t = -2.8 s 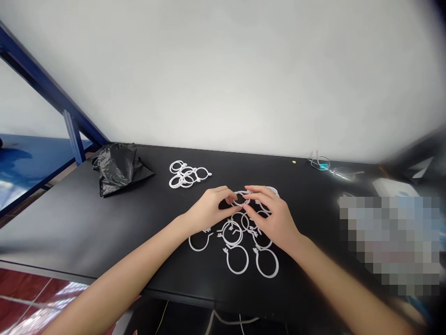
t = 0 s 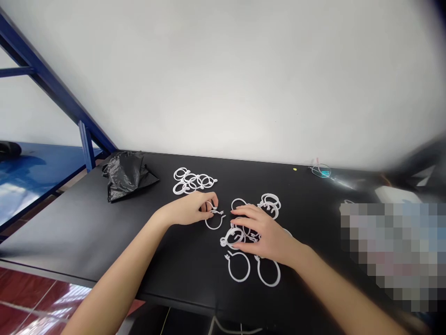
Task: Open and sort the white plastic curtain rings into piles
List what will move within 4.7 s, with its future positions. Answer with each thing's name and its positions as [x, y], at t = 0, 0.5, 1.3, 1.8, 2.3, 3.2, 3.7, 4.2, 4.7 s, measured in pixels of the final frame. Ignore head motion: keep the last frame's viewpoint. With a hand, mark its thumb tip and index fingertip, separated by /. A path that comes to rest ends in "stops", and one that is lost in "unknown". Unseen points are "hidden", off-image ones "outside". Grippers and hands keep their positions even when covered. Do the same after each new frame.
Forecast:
white plastic curtain ring: [208, 206] [220, 199] [233, 208] [236, 219] [191, 180] [195, 182] stops
white plastic curtain ring: [214, 220] [224, 211] [219, 211] [219, 211] [219, 211] [220, 205] [234, 215] [236, 220] [237, 217]
left hand: [214, 214]/[217, 211] [228, 200]/[224, 194] [235, 198]/[238, 201] [233, 224]/[227, 236] [200, 173]/[193, 177] [219, 199]/[222, 202] [246, 222]/[243, 211] [241, 218]/[231, 224] [235, 210]/[232, 218]
right hand: [236, 243]/[230, 225] [240, 227]/[236, 212] [248, 214]/[242, 213] [237, 235]/[234, 239] [246, 213]/[242, 209] [247, 214]/[242, 206] [247, 218]/[242, 216] stops

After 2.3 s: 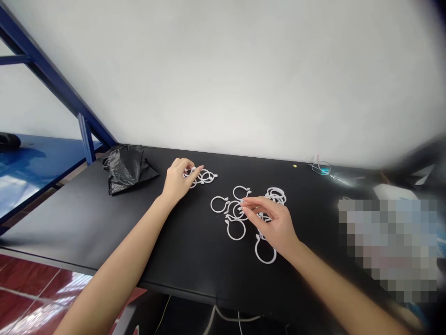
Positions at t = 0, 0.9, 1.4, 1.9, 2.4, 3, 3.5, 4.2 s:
white plastic curtain ring: [219, 205] [220, 199] [235, 209] [236, 213] [237, 210] [198, 178] [198, 184] [199, 195]
left hand: [201, 168]/[194, 171] [219, 194]/[222, 197] [246, 216]/[243, 205] [241, 212]/[231, 218] [235, 204]/[232, 212] [209, 183]/[196, 177] [232, 196]/[230, 189] [244, 218]/[245, 197]
right hand: [246, 208]/[242, 203] [247, 208]/[242, 200] [247, 212]/[242, 210] [244, 215]/[239, 212] [246, 213]/[240, 210] [244, 208]/[240, 202] [242, 210]/[240, 193] [245, 208]/[238, 192]

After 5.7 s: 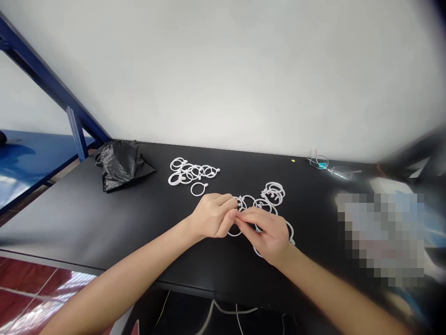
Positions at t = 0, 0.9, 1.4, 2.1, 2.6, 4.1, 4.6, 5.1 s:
white plastic curtain ring: [234, 225] [234, 225] [234, 225] [234, 225] [234, 225] [225, 224] [226, 209] [228, 200]
white plastic curtain ring: [236, 207] [197, 185] [197, 185] [197, 185] [197, 185] hidden hidden hidden
white plastic curtain ring: hidden [233, 205] [233, 193] [231, 196] [234, 207] [206, 180] [205, 182] [204, 184]
left hand: [235, 210]/[231, 217] [236, 206]/[238, 198] [237, 190]/[232, 197] [236, 190]/[238, 188] [238, 213]/[236, 209] [230, 191]/[228, 195] [240, 205]/[237, 195] [237, 198]/[237, 194]
right hand: [238, 219]/[232, 220] [253, 196]/[247, 194] [246, 201]/[245, 196] [246, 204]/[239, 203] [243, 213]/[237, 213] [225, 236]/[226, 227] [236, 211]/[229, 217] [240, 208]/[237, 209]

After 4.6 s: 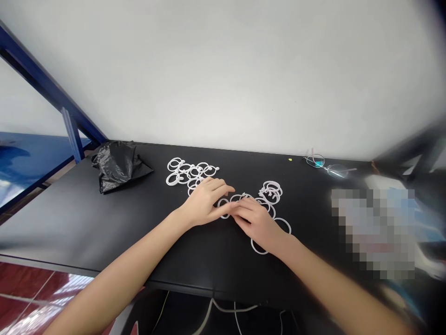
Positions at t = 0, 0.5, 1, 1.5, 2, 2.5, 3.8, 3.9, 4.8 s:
white plastic curtain ring: [224, 208] [226, 199] [211, 185] hidden hidden hidden hidden hidden hidden
white plastic curtain ring: [236, 202] [236, 202] [236, 202] [231, 204] [231, 198] [228, 196] [212, 185] [212, 185] hidden
white plastic curtain ring: hidden hidden [247, 203] [247, 203] [247, 203] [247, 203] [239, 200] [239, 200] [215, 185]
left hand: [238, 204]/[235, 194] [235, 197]/[235, 193] [227, 190]/[219, 182] [223, 188]/[219, 182] [238, 210]/[239, 194] [236, 207]/[238, 191] [243, 211]/[246, 194] [243, 211]/[245, 197] [217, 187]/[216, 176]
right hand: [234, 210]/[227, 216] [238, 207]/[235, 208] [241, 202]/[240, 195] [238, 208]/[234, 201] [243, 202]/[239, 198] [245, 201]/[239, 195] [248, 200]/[244, 198] [248, 200]/[245, 198] [248, 210]/[249, 203]

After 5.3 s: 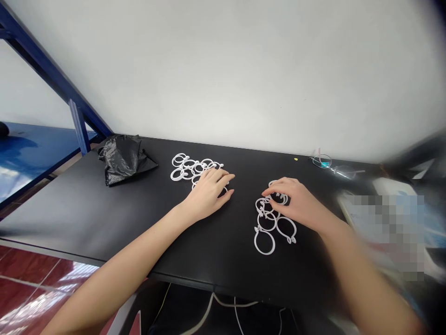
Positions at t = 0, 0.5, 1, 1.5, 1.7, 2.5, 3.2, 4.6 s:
white plastic curtain ring: [279, 195] [260, 197] [240, 182] [240, 189] [233, 199] [222, 190] hidden hidden
white plastic curtain ring: [263, 206] hidden hidden hidden hidden [263, 207] [252, 201] [226, 190]
left hand: [231, 189]/[236, 178] [247, 197]/[249, 193] [241, 181]/[238, 191] [241, 187]/[237, 181] [245, 204]/[240, 197] [233, 196]/[227, 186] [246, 202]/[242, 193] [234, 192]/[234, 183]
right hand: [270, 200]/[263, 197] [264, 190]/[262, 192] [254, 195]/[257, 186] [248, 198]/[248, 197] [245, 205]/[240, 208] [254, 209]/[250, 209] [255, 197]/[253, 201] [254, 225]/[256, 216]

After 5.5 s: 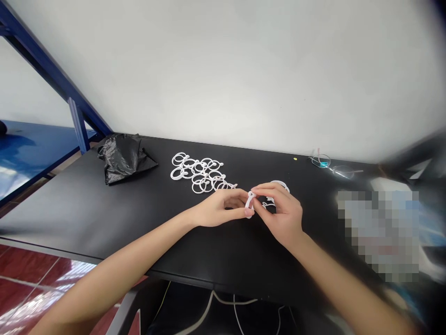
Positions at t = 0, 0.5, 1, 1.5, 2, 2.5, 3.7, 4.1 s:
white plastic curtain ring: [249, 202] [246, 202] [230, 186] [230, 189] hidden hidden hidden hidden
white plastic curtain ring: [273, 213] [273, 213] [273, 213] [259, 201] [247, 198] [247, 199] [237, 195] hidden
white plastic curtain ring: [279, 186] [279, 186] [279, 186] hidden hidden hidden [270, 183] [252, 197]
white plastic curtain ring: hidden hidden hidden hidden hidden hidden [255, 187] [235, 182]
left hand: [253, 214]/[257, 208] [252, 217]/[251, 203] [231, 191]/[237, 177] [238, 193]/[240, 183] [250, 211]/[255, 192] [250, 211]/[253, 196] [246, 201]/[247, 180] [255, 213]/[260, 191]
right hand: [255, 197]/[252, 197] [251, 197]/[251, 199] [268, 207]/[267, 204] [256, 194]/[253, 189] [256, 195]/[253, 192] [254, 198]/[251, 196] [270, 179]/[272, 181] [253, 192]/[254, 197]

